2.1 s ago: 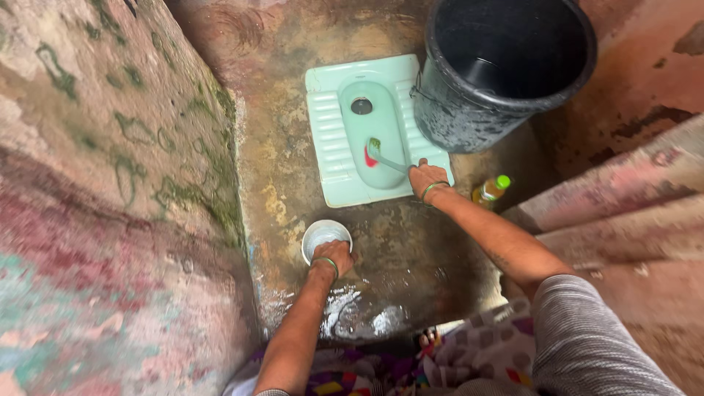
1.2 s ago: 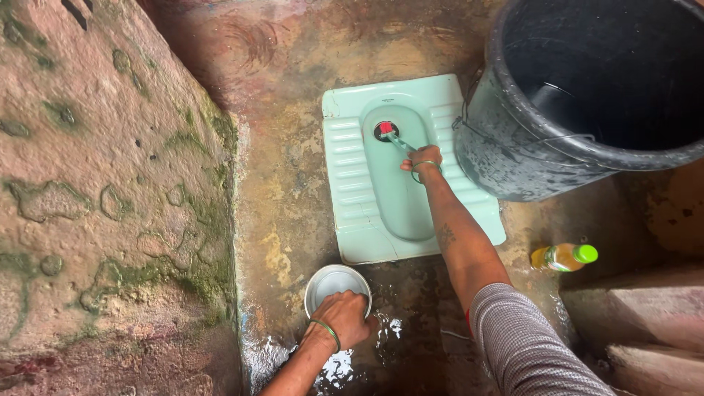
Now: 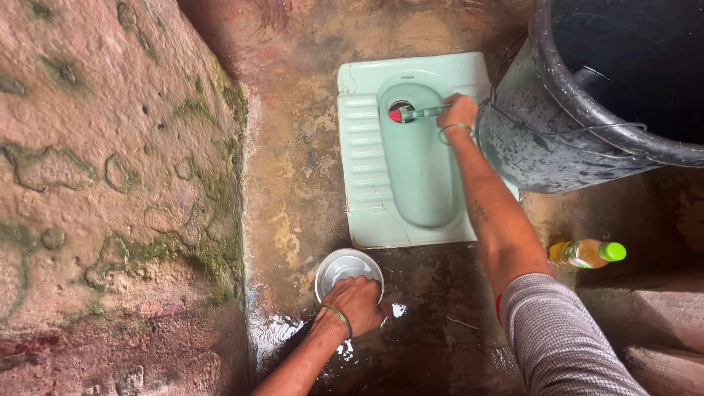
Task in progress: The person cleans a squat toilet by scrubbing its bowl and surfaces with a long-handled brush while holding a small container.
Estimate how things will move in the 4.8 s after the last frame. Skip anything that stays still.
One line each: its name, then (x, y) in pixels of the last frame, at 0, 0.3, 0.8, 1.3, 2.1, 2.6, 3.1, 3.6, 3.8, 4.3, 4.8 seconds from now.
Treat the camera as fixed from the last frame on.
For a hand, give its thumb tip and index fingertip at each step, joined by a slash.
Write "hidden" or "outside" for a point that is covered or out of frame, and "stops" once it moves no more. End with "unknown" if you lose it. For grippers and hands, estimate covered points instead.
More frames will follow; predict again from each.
green toilet brush with red bristles: (424, 112) (422, 100) (432, 162) (469, 258) (428, 239) (376, 171) (460, 296) (462, 290) (494, 269) (506, 276) (440, 282)
white plastic mug: (349, 279) (348, 279) (354, 264) (348, 272) outside (334, 347) outside (330, 325) (339, 322) (343, 329) (340, 328)
left hand: (386, 308)/(366, 306) (385, 307)/(366, 305) (390, 290)/(372, 287) (387, 299)/(371, 288) outside/(392, 388) (371, 363)/(369, 317) outside/(340, 379) (346, 344)/(338, 336) (352, 348)/(349, 340) (361, 360)/(357, 347) (358, 362)/(357, 349)
right hand: (449, 108)/(449, 100) (458, 86)/(451, 82) (468, 179)/(450, 167) (528, 321)/(527, 297) (438, 289)/(427, 284) (384, 204)/(383, 202) (502, 364)/(497, 317) (503, 373)/(502, 325) (524, 343)/(522, 304) (530, 352)/(529, 310) (493, 361)/(473, 312)

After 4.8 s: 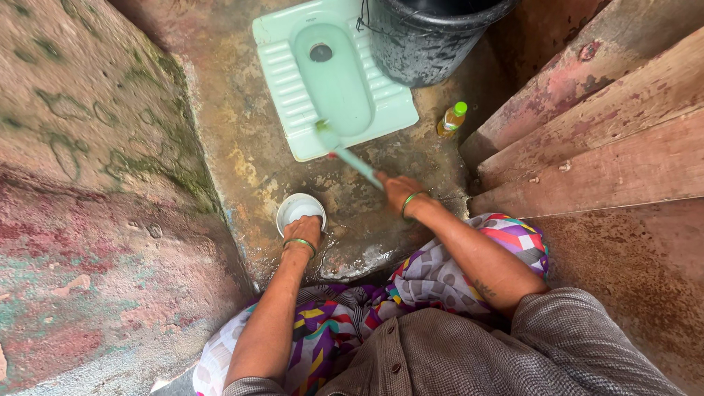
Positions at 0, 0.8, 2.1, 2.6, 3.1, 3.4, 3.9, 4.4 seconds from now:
green toilet brush with red bristles: (350, 158) (340, 162) (333, 164) (368, 147) (413, 127) (401, 141) (354, 171) (356, 168)
white plastic mug: (300, 217) (303, 221) (292, 237) stops
left hand: (318, 234)/(316, 228) (322, 226)/(324, 223) (322, 255)/(309, 239) (311, 248)/(309, 238) (314, 252)/(307, 239) (313, 251)/(307, 239) (315, 250)/(308, 239) (299, 237)/(297, 231)
right hand: (394, 196)/(377, 173) (388, 194)/(372, 174) (373, 197)/(363, 173) (393, 181)/(388, 161) (430, 163)/(436, 153) (422, 173)/(426, 161) (393, 197)/(383, 175) (394, 195)/(385, 173)

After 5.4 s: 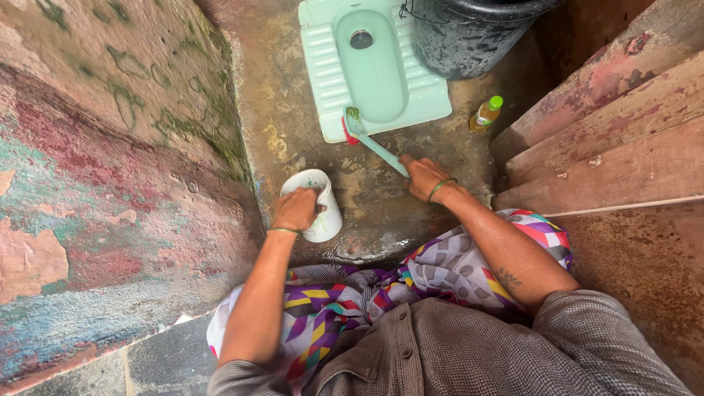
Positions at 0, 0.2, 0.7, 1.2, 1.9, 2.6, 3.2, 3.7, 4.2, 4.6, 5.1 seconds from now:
green toilet brush with red bristles: (375, 147) (361, 154) (359, 157) (432, 123) (441, 131) (363, 147) (371, 140) (356, 147) (371, 132) (356, 144) (383, 129)
white plastic mug: (313, 206) (319, 204) (328, 200) (334, 207) stops
left hand: (324, 209)/(315, 202) (326, 209)/(322, 204) (333, 207)/(336, 206) (346, 225)/(346, 218) (356, 231)/(348, 214) (345, 229)/(348, 222) stops
right hand: (405, 184)/(402, 161) (402, 185)/(393, 165) (402, 186)/(393, 167) (451, 162)/(455, 142) (459, 173)/(457, 156) (408, 191)/(396, 168) (409, 173)/(417, 153) (398, 188)/(395, 166) (406, 175)/(401, 154) (397, 186)/(389, 163) (405, 171)/(404, 151)

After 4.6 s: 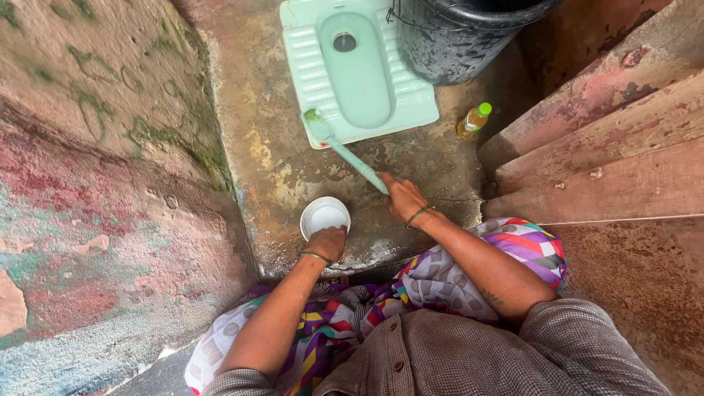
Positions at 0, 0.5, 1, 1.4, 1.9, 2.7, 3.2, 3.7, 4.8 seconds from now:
green toilet brush with red bristles: (347, 155) (374, 140) (336, 167) (379, 146) (360, 157) (383, 156) (391, 148) (342, 168) (345, 169)
right hand: (389, 197)/(380, 174) (397, 183)/(395, 162) (383, 211)/(371, 187) (417, 185)/(409, 167) (398, 208)/(391, 186) (422, 192)/(414, 174) (418, 196)/(414, 180) (390, 220)/(375, 195) (392, 220)/(378, 194)

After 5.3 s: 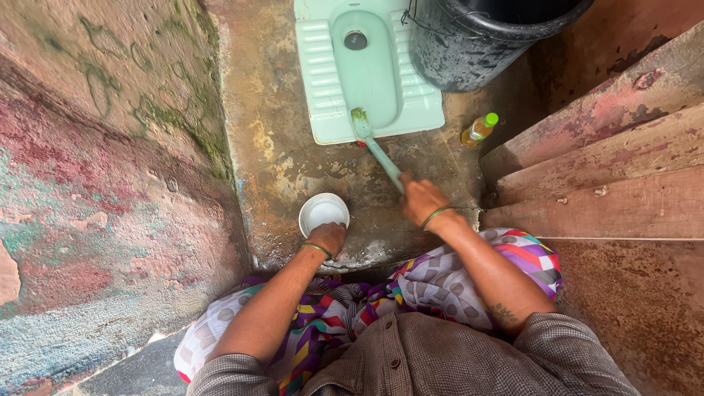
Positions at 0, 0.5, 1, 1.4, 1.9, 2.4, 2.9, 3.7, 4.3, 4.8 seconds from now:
green toilet brush with red bristles: (377, 152) (342, 152) (372, 135) (371, 140) (334, 157) (369, 139) (340, 154) (334, 155) (371, 139) (346, 150)
right hand: (406, 199)/(403, 177) (389, 202)/(374, 174) (393, 178)/(393, 159) (387, 191)/(389, 165) (379, 208)/(368, 184) (388, 184)/(390, 167) (383, 201)/(374, 177) (373, 204)/(369, 181) (390, 184)/(388, 162) (377, 194)/(370, 175)

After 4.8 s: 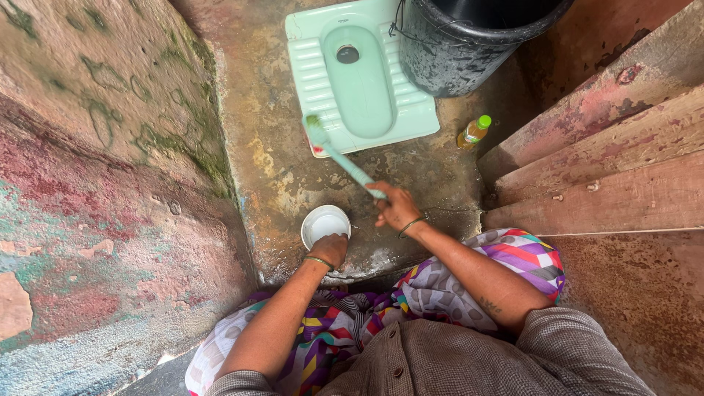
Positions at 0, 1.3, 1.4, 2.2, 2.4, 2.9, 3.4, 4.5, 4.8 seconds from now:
green toilet brush with red bristles: (342, 161) (354, 147) (347, 151) (444, 129) (442, 128) (441, 129) (417, 136) (350, 155) (364, 147)
right hand: (376, 202)/(368, 184) (383, 199)/(371, 176) (379, 202)/(367, 181) (466, 174)/(460, 155) (457, 168)/(452, 153) (456, 171)/(461, 146) (416, 186)/(428, 172) (394, 204)/(381, 179) (393, 193)/(386, 172)

